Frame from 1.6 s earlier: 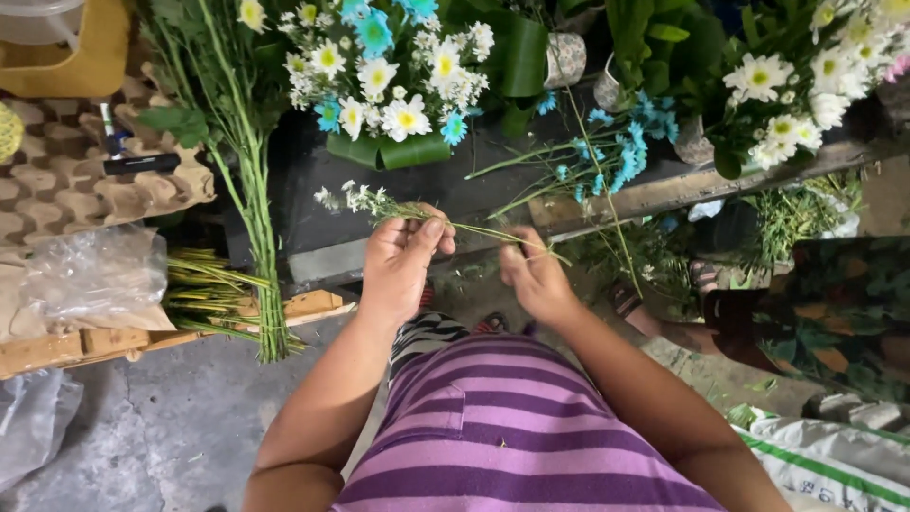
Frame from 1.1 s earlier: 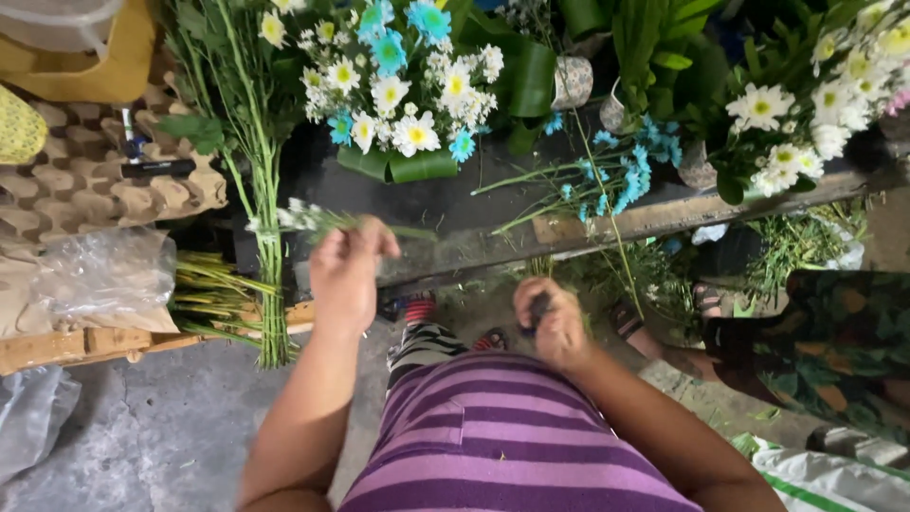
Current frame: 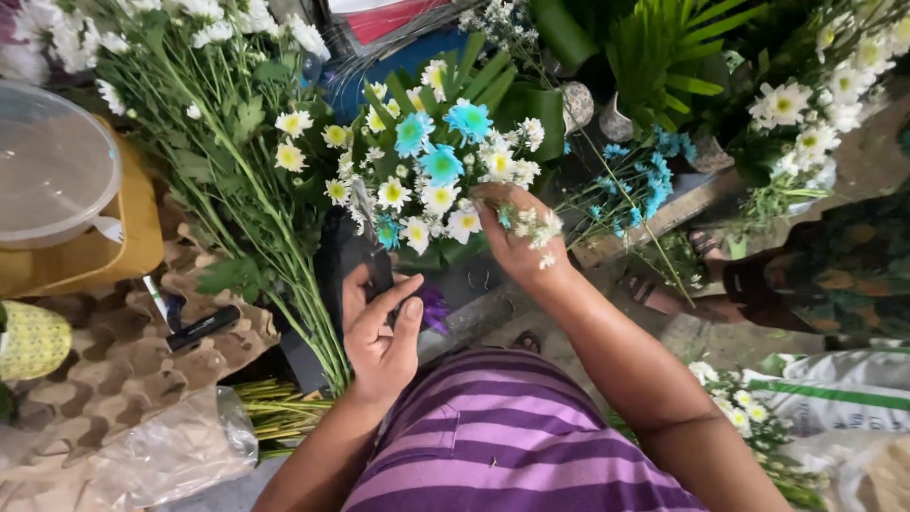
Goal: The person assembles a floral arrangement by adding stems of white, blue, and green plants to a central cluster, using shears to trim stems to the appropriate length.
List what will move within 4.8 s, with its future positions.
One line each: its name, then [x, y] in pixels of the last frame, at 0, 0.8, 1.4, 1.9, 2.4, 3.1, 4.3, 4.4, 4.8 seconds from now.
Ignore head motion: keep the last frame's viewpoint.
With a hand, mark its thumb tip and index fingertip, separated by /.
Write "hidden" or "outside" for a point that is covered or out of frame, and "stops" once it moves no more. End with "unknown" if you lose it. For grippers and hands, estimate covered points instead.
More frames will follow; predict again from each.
small white aster sprig: [532, 228] [489, 207] [473, 206] [473, 197] [458, 205] hidden hidden hidden hidden
black knife with purple tassel: [375, 249] [392, 246] [397, 250] [396, 246] [403, 246] [420, 265] hidden hidden [607, 135]
long branching white aster stem: [547, 82] [547, 82] [547, 82] [547, 82] [547, 82] [547, 82] [547, 82] [448, 33] [539, 18]
left hand: [413, 302]/[418, 281] [417, 306]/[422, 287] [419, 309]/[425, 291] [420, 303]/[426, 285] [427, 304]/[433, 286] [443, 319]/[451, 297] [530, 342]/[529, 328] [524, 345]/[525, 327] [527, 281]/[525, 262]
right hand: [473, 202]/[474, 194] [478, 217]/[482, 213] [477, 230]/[483, 230] [468, 212]/[488, 181] [478, 225]/[475, 228] [494, 221]/[487, 216] [500, 144]/[515, 113] [508, 126]/[515, 107] [577, 145]/[575, 125]

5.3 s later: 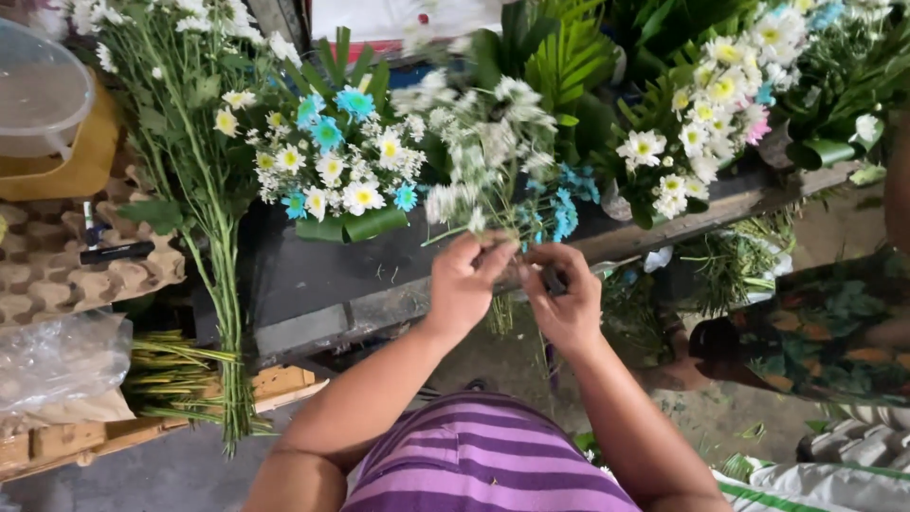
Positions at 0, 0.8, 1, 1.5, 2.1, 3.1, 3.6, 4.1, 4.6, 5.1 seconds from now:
black knife with purple tassel: [555, 279] [550, 304] [545, 302] [583, 173] [483, 324] [483, 344] [464, 334] [444, 325] [462, 321] [435, 294]
long branching white aster stem: [498, 156] [418, 210] [412, 203] [488, 131] [404, 165] stops
small white aster sprig: hidden [437, 258] [472, 339] [405, 272] [405, 288] [396, 306] [342, 278] [348, 287] [362, 294] [329, 294]
left hand: [513, 245]/[513, 240] [481, 304]/[486, 304] [476, 320]/[485, 293] [453, 312]/[451, 310] [447, 317]/[446, 309] [435, 320]/[442, 333] [386, 287]/[391, 288] [390, 296]/[395, 296] [409, 325]/[413, 314] [381, 312]/[380, 315]
right hand: [524, 267]/[538, 246] [515, 293]/[517, 294] [514, 296]/[523, 297] [557, 172]/[562, 173] [450, 321]/[448, 318] [458, 346]/[460, 347] [435, 318]/[437, 283] [423, 337]/[421, 307] [440, 328]/[439, 320] [441, 309]/[425, 292]

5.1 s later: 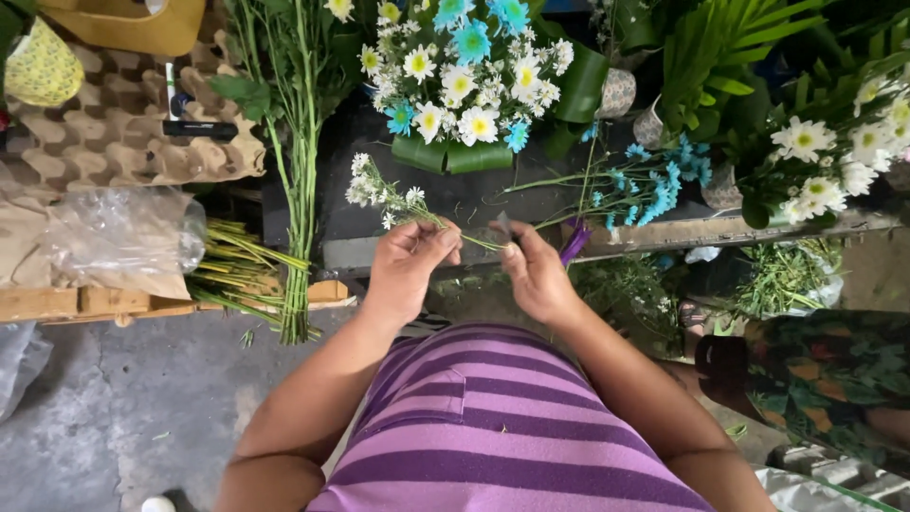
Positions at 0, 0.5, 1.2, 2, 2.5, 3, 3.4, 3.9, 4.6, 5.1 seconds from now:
black knife with purple tassel: [506, 232] [492, 261] hidden hidden hidden hidden [616, 236] [624, 171] [579, 277] hidden
long branching white aster stem: [597, 100] [597, 100] [597, 100] [597, 100] [597, 100] [597, 100] [597, 100] [705, 27] [648, 85] [390, 145]
small white aster sprig: [401, 208] [397, 223] [377, 75] [457, 44] [459, 48] [454, 54] [505, 44] [505, 44] [505, 44] hidden
left hand: [451, 239]/[449, 243] [458, 264]/[457, 267] [444, 119]/[433, 130] [455, 123]/[434, 124] [440, 127]/[433, 121] [453, 129]/[425, 83] [445, 129]/[439, 124] [464, 243]/[473, 230] [567, 181]/[571, 169] [468, 170]/[479, 160]
right hand: [511, 249]/[495, 227] [503, 284]/[487, 281] [560, 305]/[537, 309] [567, 297]/[543, 306] [559, 290]/[537, 297] [556, 294]/[534, 298] [599, 230]/[609, 239] [612, 176]/[612, 181] [558, 265]/[561, 257] [515, 242]/[501, 235]

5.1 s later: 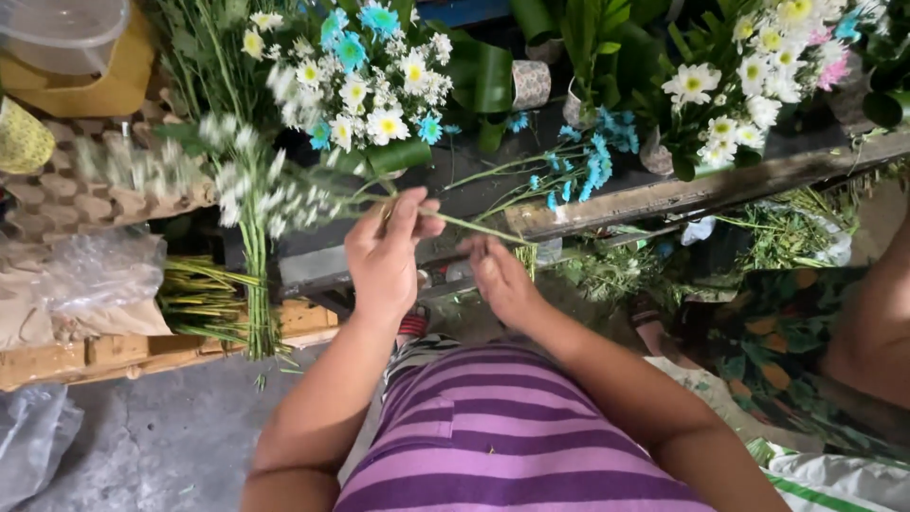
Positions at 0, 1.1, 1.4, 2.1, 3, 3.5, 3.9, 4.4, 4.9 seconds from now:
black knife with purple tassel: hidden [509, 252] [483, 247] [428, 238] [486, 203] [493, 208] [493, 222] [354, 49] [383, 44]
long branching white aster stem: [291, 192] [390, 238] [433, 220] [674, 216] [612, 16] [492, 13] [444, 86] [496, 47] [513, 59]
left hand: [408, 201]/[419, 190] [478, 306]/[470, 280] [455, 289]/[448, 257] [444, 261]/[447, 235] [437, 226]/[437, 171] [441, 221]/[448, 178] [433, 236]/[443, 191] [379, 94]/[360, 60] [391, 89]/[405, 47]
right hand: [481, 261]/[469, 256] [528, 280]/[496, 279] [506, 272]/[519, 226] [585, 230]/[583, 235] [558, 61]/[541, 55] [431, 102]/[411, 91] [441, 138]/[422, 138] [460, 137]/[484, 147] [484, 150]/[516, 169]

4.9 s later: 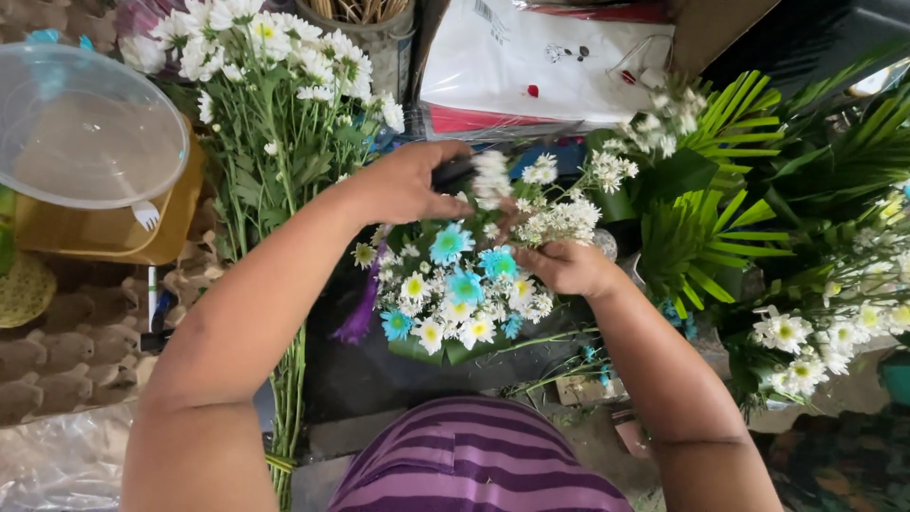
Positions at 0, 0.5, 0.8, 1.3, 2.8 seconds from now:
black knife with purple tassel: [458, 168] [491, 169] [492, 161] [476, 135] [446, 156]
long branching white aster stem: [576, 192] [543, 198] [548, 194] [538, 191] [488, 247]
left hand: [460, 215]/[477, 171] [476, 214]/[482, 191] [455, 207]/[476, 177] [464, 199]/[464, 183] [438, 205]/[439, 197]
right hand: [523, 262]/[551, 283] [508, 250]/[510, 256] [514, 248]/[511, 245] [513, 250]/[509, 232] [486, 282]/[491, 272]

